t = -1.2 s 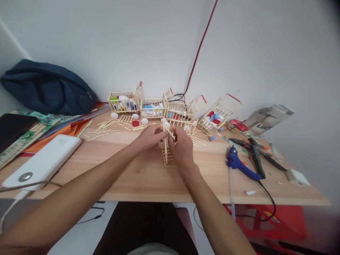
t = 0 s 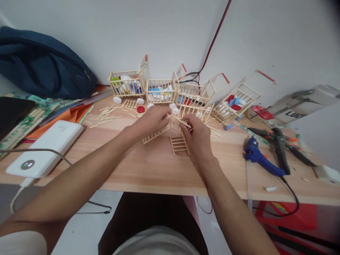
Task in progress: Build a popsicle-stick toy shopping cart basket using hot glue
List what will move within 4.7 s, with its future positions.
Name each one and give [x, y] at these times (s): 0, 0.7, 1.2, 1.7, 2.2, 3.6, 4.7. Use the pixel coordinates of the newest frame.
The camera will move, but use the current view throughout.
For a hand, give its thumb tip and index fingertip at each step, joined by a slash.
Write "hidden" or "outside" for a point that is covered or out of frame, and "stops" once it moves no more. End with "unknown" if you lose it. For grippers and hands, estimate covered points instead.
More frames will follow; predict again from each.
right hand: [183, 125]/[181, 123] [181, 125]/[181, 122] [182, 124]/[181, 125] [182, 125]/[180, 126] [177, 130]/[179, 129] [179, 129]/[179, 133] [178, 130]/[182, 135]

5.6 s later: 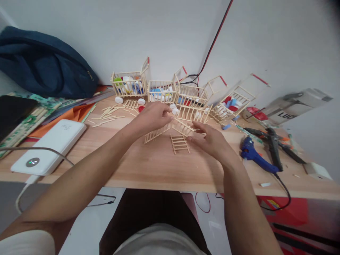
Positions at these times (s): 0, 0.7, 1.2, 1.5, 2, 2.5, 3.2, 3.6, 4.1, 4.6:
L-shaped pair of joined stick panels: [166, 128] [175, 126] [170, 117] [169, 118] [168, 118] [161, 120] [166, 119] stops
short ladder-like stick panel: [180, 145] [180, 145] [180, 145] [180, 145] [180, 145] [180, 145] [182, 144] [186, 146] [180, 152] [180, 151]
left hand: [170, 118]/[172, 116] [169, 122]/[166, 127] [163, 114]/[164, 118] [163, 115]/[162, 120] [163, 114]/[167, 109] [164, 107]/[166, 106] [179, 154]/[183, 156] [179, 154]/[188, 152] [171, 153]/[180, 147] [178, 155]/[183, 156]
right hand: [188, 137]/[190, 124] [190, 131]/[191, 132] [186, 120]/[186, 121] [184, 122]/[183, 123] [178, 121]/[179, 114] [195, 112]/[192, 112] [191, 151]/[190, 149] [197, 154]/[194, 154] [192, 160]/[189, 159] [216, 118]/[212, 120]

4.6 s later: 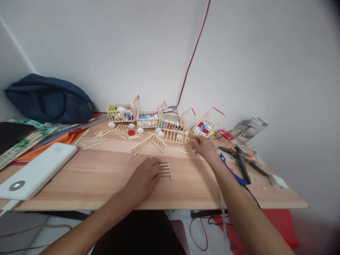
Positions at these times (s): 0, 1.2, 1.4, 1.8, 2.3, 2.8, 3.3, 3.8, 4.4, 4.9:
L-shaped pair of joined stick panels: [149, 141] [149, 141] [149, 141] [149, 141] [157, 143] [160, 144] [161, 145] [151, 142] [159, 142] [151, 141]
long ladder-like stick panel: [175, 136] [184, 143] [180, 153] [159, 153] [157, 157] [158, 158] [157, 158] [159, 159] [168, 162] [162, 160]
left hand: [161, 173]/[166, 174] [142, 143]/[147, 144] [140, 142]/[145, 142] [142, 140]/[147, 139] [154, 143]/[157, 144] [160, 136]/[166, 136] [159, 137]/[164, 138] [153, 134]/[157, 132] [159, 136]/[161, 137] [156, 162]/[159, 160]
right hand: [193, 140]/[191, 141] [195, 144]/[195, 148] [187, 148]/[188, 151] [172, 149]/[174, 154] [170, 152]/[170, 155] [170, 152]/[168, 155] [169, 152]/[167, 155] [171, 153]/[170, 156] [174, 152]/[172, 154] [172, 161]/[171, 164]

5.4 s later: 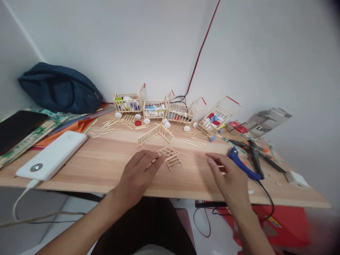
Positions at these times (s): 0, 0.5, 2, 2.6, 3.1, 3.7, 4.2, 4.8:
short ladder-like stick panel: [172, 159] [172, 159] [172, 159] [173, 157] [181, 156] [193, 146] [193, 150] [199, 153]
long ladder-like stick panel: [167, 152] [171, 161] [161, 155] [153, 152] [158, 151] [161, 149] [161, 160] [154, 161]
left hand: [156, 165]/[166, 158] [159, 168]/[170, 164] [159, 159]/[165, 150] [150, 156]/[155, 153] [156, 155]/[158, 151] [159, 153]/[162, 149] [155, 158]/[161, 153] [187, 147]/[191, 147]

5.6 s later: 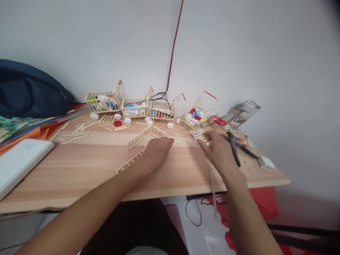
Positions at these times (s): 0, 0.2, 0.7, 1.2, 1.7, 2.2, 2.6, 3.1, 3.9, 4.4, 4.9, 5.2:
L-shaped pair of joined stick panels: [147, 132] [147, 132] [147, 132] [147, 132] [147, 132] [147, 132] [147, 132] [147, 134] [145, 133] [141, 134] stops
short ladder-like stick panel: [200, 137] [200, 136] [193, 140] [214, 123] [103, 124] [93, 138] stops
long ladder-like stick panel: [131, 162] [131, 162] [131, 162] [131, 162] [131, 162] [131, 162] [131, 162] [131, 162] [131, 162] [131, 162] [125, 170] [137, 175]
left hand: [168, 145]/[170, 147] [169, 145]/[173, 147] [179, 143]/[182, 146] [175, 151]/[183, 147] [164, 191]/[182, 179] [133, 199]/[140, 203] [131, 114]/[134, 116] [148, 130]/[144, 132] [144, 129]/[142, 132] [147, 127]/[147, 123] [144, 127]/[148, 122] [145, 129]/[149, 124]
right hand: [201, 139]/[204, 135] [199, 140]/[201, 136] [194, 146]/[196, 137] [213, 128]/[220, 121] [111, 129]/[110, 123] [99, 135]/[96, 130] [170, 123]/[175, 119] [164, 137]/[165, 135] [159, 135]/[163, 141] [160, 134]/[159, 133] [135, 164]/[129, 161] [144, 164]/[140, 165]

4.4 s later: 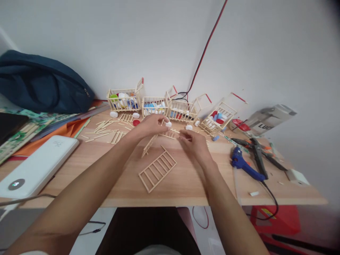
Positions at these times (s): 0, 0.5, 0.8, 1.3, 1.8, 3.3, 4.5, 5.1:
long ladder-like stick panel: [158, 170] [151, 175] [163, 181] [174, 182] [175, 181] [178, 149] stops
right hand: [181, 137]/[180, 135] [157, 168]/[150, 164] [165, 168]/[160, 169] [171, 168]/[167, 165] [181, 169]/[176, 166] [179, 150]/[180, 146] stops

